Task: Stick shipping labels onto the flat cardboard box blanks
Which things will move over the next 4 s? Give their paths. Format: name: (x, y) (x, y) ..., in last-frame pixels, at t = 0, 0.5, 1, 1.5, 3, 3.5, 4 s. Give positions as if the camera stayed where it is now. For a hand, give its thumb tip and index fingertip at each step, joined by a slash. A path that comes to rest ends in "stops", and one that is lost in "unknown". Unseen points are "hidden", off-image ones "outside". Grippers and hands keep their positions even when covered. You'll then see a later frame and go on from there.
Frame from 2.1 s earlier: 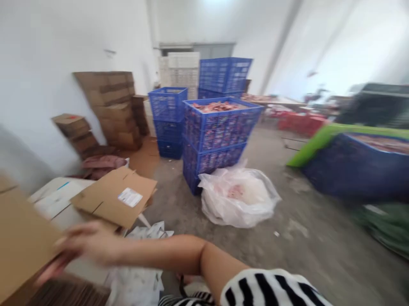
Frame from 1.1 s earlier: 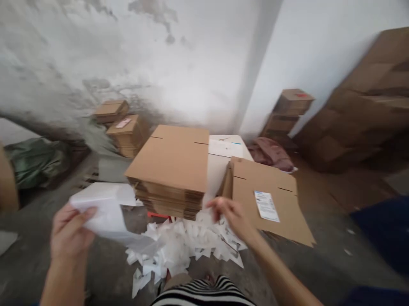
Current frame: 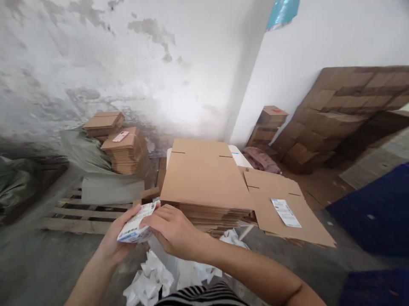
strip of shipping labels: (137, 224) (140, 219) (171, 214) (172, 192) hidden hidden (170, 214)
flat cardboard box blank: (204, 173) (204, 173) (214, 175) (272, 203) (272, 203) hidden hidden
flat cardboard box blank: hidden hidden (178, 169) (178, 169) hidden (295, 197) (295, 197)
white shipping label: hidden (200, 176) (207, 179) (277, 206) (277, 206) hidden hidden
left hand: (142, 206)/(149, 209) (139, 194)/(144, 190) (172, 204)/(165, 194) (198, 209)/(185, 192) unknown
right hand: (148, 230)/(139, 231) (197, 169)/(202, 158) (273, 185)/(267, 182) (288, 186)/(284, 178) unknown

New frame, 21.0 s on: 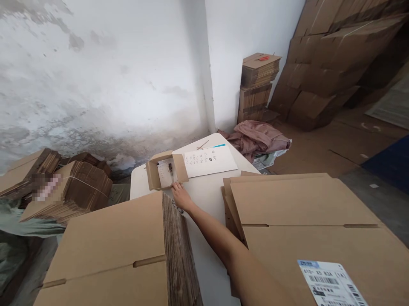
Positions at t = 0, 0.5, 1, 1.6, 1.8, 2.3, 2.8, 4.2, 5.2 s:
flat cardboard box blank: (109, 255) (109, 255) (109, 255) (109, 255) (109, 255) outside hidden hidden hidden

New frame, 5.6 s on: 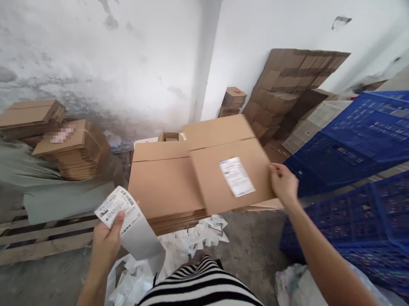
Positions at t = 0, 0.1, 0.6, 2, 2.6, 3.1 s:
strip of shipping labels: (126, 221) (122, 218) (137, 221) (143, 200) (108, 220) hidden
flat cardboard box blank: (230, 166) (254, 166) (225, 206) hidden hidden hidden
flat cardboard box blank: hidden hidden hidden (158, 180) (158, 180) (180, 182)
white shipping label: (236, 177) (260, 177) (225, 210) hidden hidden hidden
white shipping label: hidden hidden hidden hidden (163, 176) (183, 187)
left hand: (127, 209)/(128, 203) (126, 209)/(123, 198) (137, 220)/(155, 210) (167, 213)/(170, 204) (95, 214)/(106, 205) unknown
right hand: (269, 169)/(266, 168) (287, 169)/(286, 169) (160, 226)/(151, 228) (203, 189)/(197, 174) (168, 160)/(171, 162) (215, 177)/(216, 178)

